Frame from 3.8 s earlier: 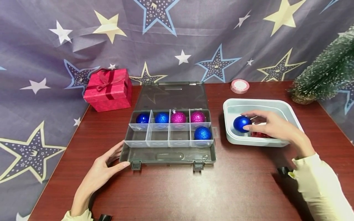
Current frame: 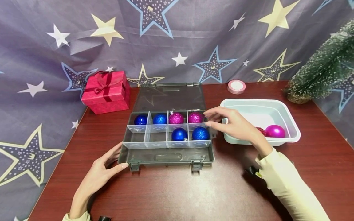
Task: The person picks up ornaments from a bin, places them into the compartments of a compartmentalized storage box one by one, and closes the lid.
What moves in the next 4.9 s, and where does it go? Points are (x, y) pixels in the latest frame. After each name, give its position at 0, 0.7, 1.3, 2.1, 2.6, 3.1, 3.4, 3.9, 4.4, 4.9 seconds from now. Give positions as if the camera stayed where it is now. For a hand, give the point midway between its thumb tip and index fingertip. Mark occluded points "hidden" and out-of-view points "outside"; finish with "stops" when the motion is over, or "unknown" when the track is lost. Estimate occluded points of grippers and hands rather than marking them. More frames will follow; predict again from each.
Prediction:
red glitter ball ornament: (259, 132) (259, 132) (255, 132) (245, 131) (241, 120) (232, 116) (222, 118) (201, 119) (181, 124) (166, 125)
right hand: (202, 120) (243, 121) (253, 127) (241, 130) (240, 119) (231, 116) (221, 117) (200, 118) (180, 122) (164, 124)

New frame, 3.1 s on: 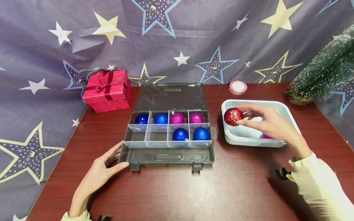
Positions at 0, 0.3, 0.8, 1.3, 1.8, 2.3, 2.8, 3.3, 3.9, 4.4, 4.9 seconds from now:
red glitter ball ornament: (233, 117) (223, 118) (203, 119) (182, 124) (167, 125) (161, 127) (159, 135) stops
right hand: (233, 116) (223, 117) (202, 119) (181, 122) (165, 123) (158, 126) (159, 127) (187, 119) (234, 115) (260, 121) (266, 128)

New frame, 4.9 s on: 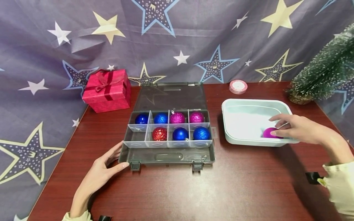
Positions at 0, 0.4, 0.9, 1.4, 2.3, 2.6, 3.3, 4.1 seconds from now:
smooth magenta ball ornament: (272, 133) (269, 133) (267, 132) (254, 121) (218, 113) (202, 114) (175, 117) (150, 123)
right hand: (266, 128) (264, 131) (259, 130) (251, 119) (215, 111) (199, 112) (172, 115) (145, 121)

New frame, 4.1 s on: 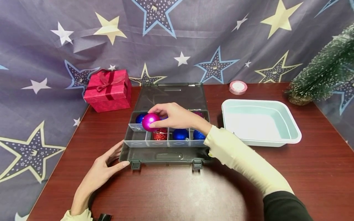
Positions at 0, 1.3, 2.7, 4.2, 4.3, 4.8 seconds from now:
smooth magenta ball ornament: (150, 122) (140, 135) stops
translucent gray storage box lid: (171, 96) (171, 96) (171, 96) (172, 96) (172, 93) (170, 87)
left hand: (123, 150) (124, 150) (125, 92) (128, 90) (127, 89) (120, 84)
right hand: (146, 120) (149, 115) (203, 82) stops

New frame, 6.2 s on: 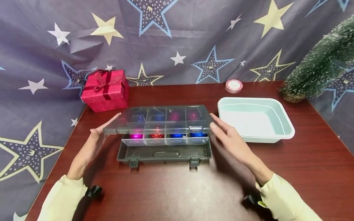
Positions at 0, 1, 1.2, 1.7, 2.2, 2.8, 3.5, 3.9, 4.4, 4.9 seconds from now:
translucent gray storage box lid: (161, 120) (165, 132) stops
right hand: (206, 118) (202, 143) (202, 144) (203, 145) (200, 150) (199, 149) stops

